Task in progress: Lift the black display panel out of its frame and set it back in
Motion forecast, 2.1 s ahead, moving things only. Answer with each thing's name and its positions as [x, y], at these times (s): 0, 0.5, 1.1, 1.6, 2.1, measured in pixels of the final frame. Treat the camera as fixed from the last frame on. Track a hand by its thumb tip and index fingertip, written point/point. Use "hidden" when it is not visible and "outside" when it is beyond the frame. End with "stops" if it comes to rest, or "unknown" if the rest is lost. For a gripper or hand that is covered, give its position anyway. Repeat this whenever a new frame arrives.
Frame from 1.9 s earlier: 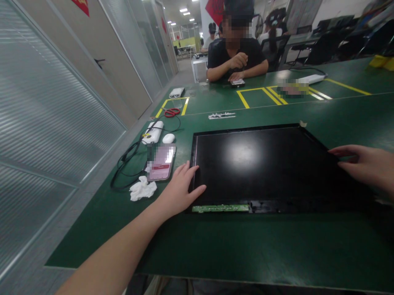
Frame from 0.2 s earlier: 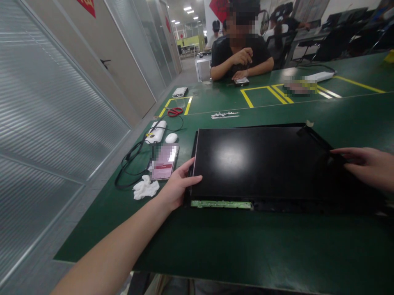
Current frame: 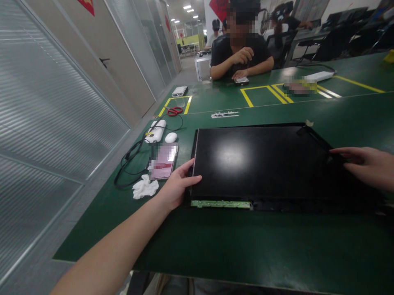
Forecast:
left hand: [204, 179]/[201, 158] [202, 177]/[201, 156] [201, 179]/[201, 157] [202, 176]/[199, 161] [201, 176]/[198, 165]

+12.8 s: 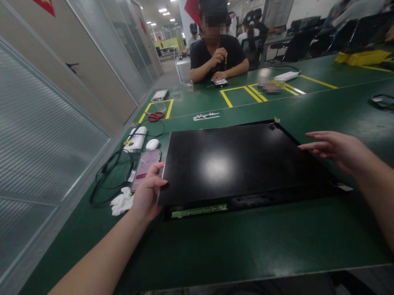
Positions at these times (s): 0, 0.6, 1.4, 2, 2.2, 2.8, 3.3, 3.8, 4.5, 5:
left hand: [167, 183]/[166, 166] [172, 182]/[170, 165] [184, 178]/[174, 166] [185, 177]/[177, 167] stops
right hand: [316, 137]/[306, 136] [316, 138]/[306, 137] [305, 149]/[301, 140] [305, 149]/[300, 145] [306, 148]/[300, 146] [304, 148]/[300, 146] [305, 148]/[301, 146] [306, 148]/[301, 146] [307, 147]/[302, 146] [307, 152]/[296, 146]

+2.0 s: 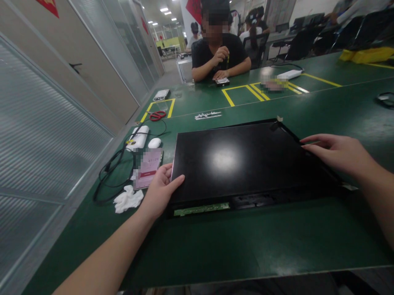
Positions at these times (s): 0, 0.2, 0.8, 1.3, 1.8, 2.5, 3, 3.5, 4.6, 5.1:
right hand: [308, 148]/[303, 145] [309, 148]/[303, 145] [307, 147]/[303, 145] [308, 147]/[304, 145] [309, 147]/[304, 145] [310, 146]/[304, 145] [310, 151]/[299, 146] [309, 155]/[298, 147] stops

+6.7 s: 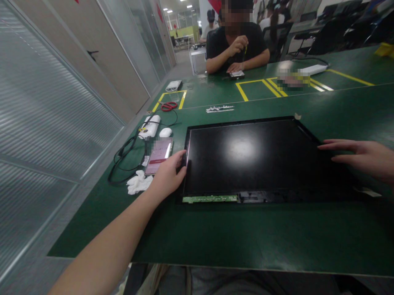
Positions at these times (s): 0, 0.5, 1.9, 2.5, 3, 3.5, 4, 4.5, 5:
left hand: [186, 168]/[188, 152] [196, 192]/[201, 165] [189, 191]/[199, 164] stops
right hand: [336, 160]/[320, 149] [330, 157]/[320, 149] [326, 158]/[311, 145] [327, 158]/[313, 146] [333, 160]/[321, 149] stops

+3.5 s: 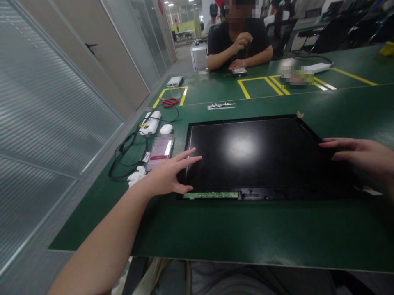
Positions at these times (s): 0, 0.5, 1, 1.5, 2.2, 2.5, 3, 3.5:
left hand: [189, 187]/[201, 158] [189, 186]/[201, 158] [188, 186]/[201, 159] [187, 186]/[201, 159] [188, 186]/[200, 159] [193, 171]/[194, 151] [187, 164]/[190, 151] [185, 157]/[183, 143]
right hand: [336, 157]/[321, 146] [336, 157]/[321, 146] [336, 157]/[320, 146] [337, 157]/[321, 145] [337, 157]/[320, 146] [336, 156]/[322, 145] [331, 152]/[322, 142] [329, 152]/[319, 144]

